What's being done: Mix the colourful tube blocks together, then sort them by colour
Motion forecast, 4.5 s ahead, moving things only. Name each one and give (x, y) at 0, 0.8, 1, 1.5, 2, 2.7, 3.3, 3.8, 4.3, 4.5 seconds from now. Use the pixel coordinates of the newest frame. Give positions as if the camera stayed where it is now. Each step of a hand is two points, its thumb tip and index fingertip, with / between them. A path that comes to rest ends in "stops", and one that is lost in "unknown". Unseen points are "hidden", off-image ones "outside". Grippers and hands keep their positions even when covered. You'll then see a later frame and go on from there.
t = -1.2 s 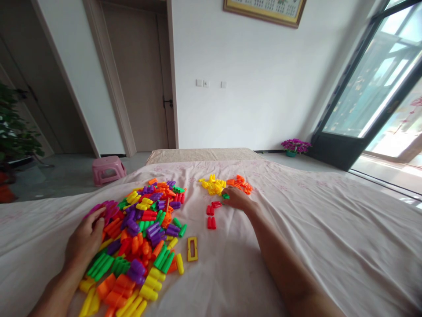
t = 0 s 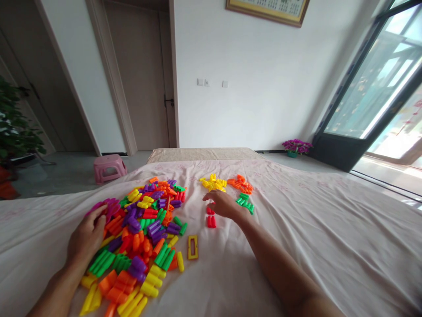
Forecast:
green tube block: (184, 229) (193, 212) (207, 203) (230, 200) (232, 202) (234, 205) stops
right hand: (211, 206)/(204, 201) (195, 215)/(194, 212) (211, 203)/(209, 202) (235, 196)/(232, 198) (208, 204)/(202, 206) (193, 224)/(181, 219) (193, 225)/(181, 223) (196, 224)/(181, 222) (193, 224)/(184, 223) (185, 224)/(183, 221)

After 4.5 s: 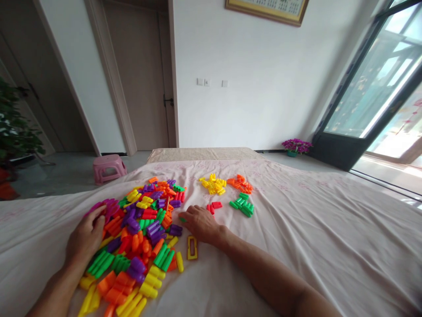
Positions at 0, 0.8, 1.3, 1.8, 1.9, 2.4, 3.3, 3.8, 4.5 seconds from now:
green tube block: (183, 219) (216, 192) (225, 191) (235, 190) stops
purple tube block: (175, 230) (175, 230) (175, 230) (175, 230) (175, 230) (175, 229) (185, 219) stops
right hand: (184, 224)/(183, 221) (223, 192)/(217, 189) (225, 198)/(220, 195) (194, 236)/(191, 236) (193, 235)/(190, 237) (178, 236)/(176, 228) (189, 221)/(185, 219) (189, 223)/(186, 221) (190, 225)/(186, 222)

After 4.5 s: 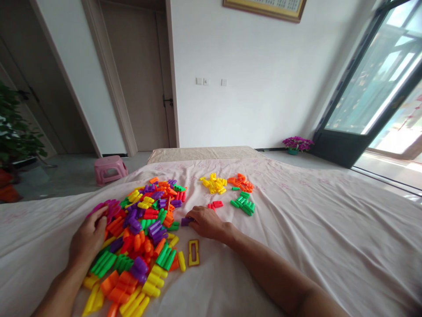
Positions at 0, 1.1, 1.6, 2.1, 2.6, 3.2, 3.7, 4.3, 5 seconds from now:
purple tube block: (187, 221) (186, 221) (187, 221) (186, 221) (186, 221) (186, 221) (186, 221) (194, 201) (231, 178)
right hand: (191, 224)/(187, 221) (191, 223)/(186, 220) (191, 224)/(186, 220) (191, 223)/(186, 221) (191, 223)/(186, 220) (191, 224)/(187, 221) (191, 225)/(187, 222) (196, 205)/(193, 204) (230, 181)/(229, 181)

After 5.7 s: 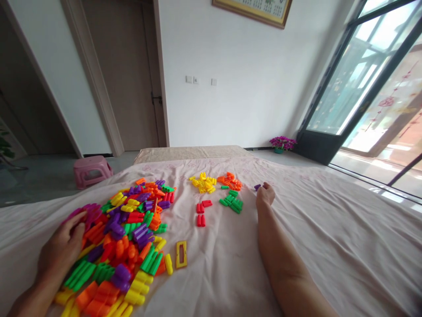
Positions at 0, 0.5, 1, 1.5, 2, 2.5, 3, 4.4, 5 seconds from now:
purple tube block: (258, 188) (248, 183) stops
purple tube block: (164, 204) (164, 204) (164, 204) (164, 204) (164, 204) (172, 206) (173, 211) (261, 188) (261, 188)
red double tube block: (201, 221) (201, 221) (202, 209) stops
right hand: (261, 187)/(263, 182) (211, 190)/(209, 184) (202, 222)/(194, 208) (197, 199)/(193, 196) (172, 220)/(163, 209) (178, 209)/(172, 206) (173, 215)/(168, 211) (187, 205)/(178, 198) (172, 209)/(167, 198)

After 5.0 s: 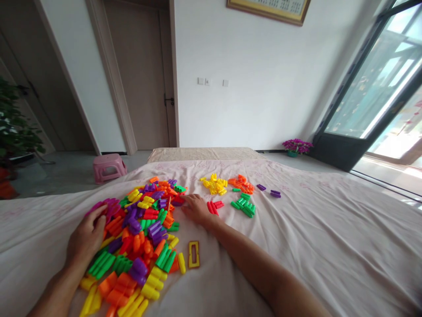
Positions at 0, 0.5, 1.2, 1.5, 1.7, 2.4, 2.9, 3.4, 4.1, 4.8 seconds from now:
red tube block: (178, 201) (201, 196) (214, 199) stops
small purple tube block: (177, 204) (177, 204) (177, 204) (176, 204) (181, 201) (231, 192) (260, 187) (256, 191) stops
left hand: (103, 213)/(106, 207) (104, 213)/(106, 207) (104, 213)/(106, 207) (104, 213)/(106, 206) (104, 213)/(106, 206) (104, 213)/(106, 207) (104, 212)/(105, 207) (104, 213)/(106, 207) (104, 214)/(106, 206) (144, 212)/(149, 204)
right hand: (184, 208)/(179, 197) (206, 193)/(203, 188) (183, 215)/(176, 204) (178, 216)/(174, 210) (183, 209)/(180, 208) (240, 183)/(237, 180) (260, 190)/(259, 185) (218, 186)/(211, 182) (169, 214)/(164, 206) (166, 216)/(167, 210)

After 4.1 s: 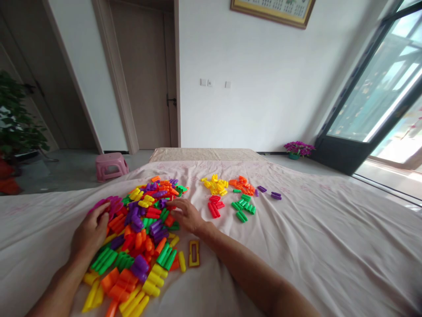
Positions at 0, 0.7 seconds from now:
left hand: (107, 212)/(109, 205) (146, 211)/(151, 204)

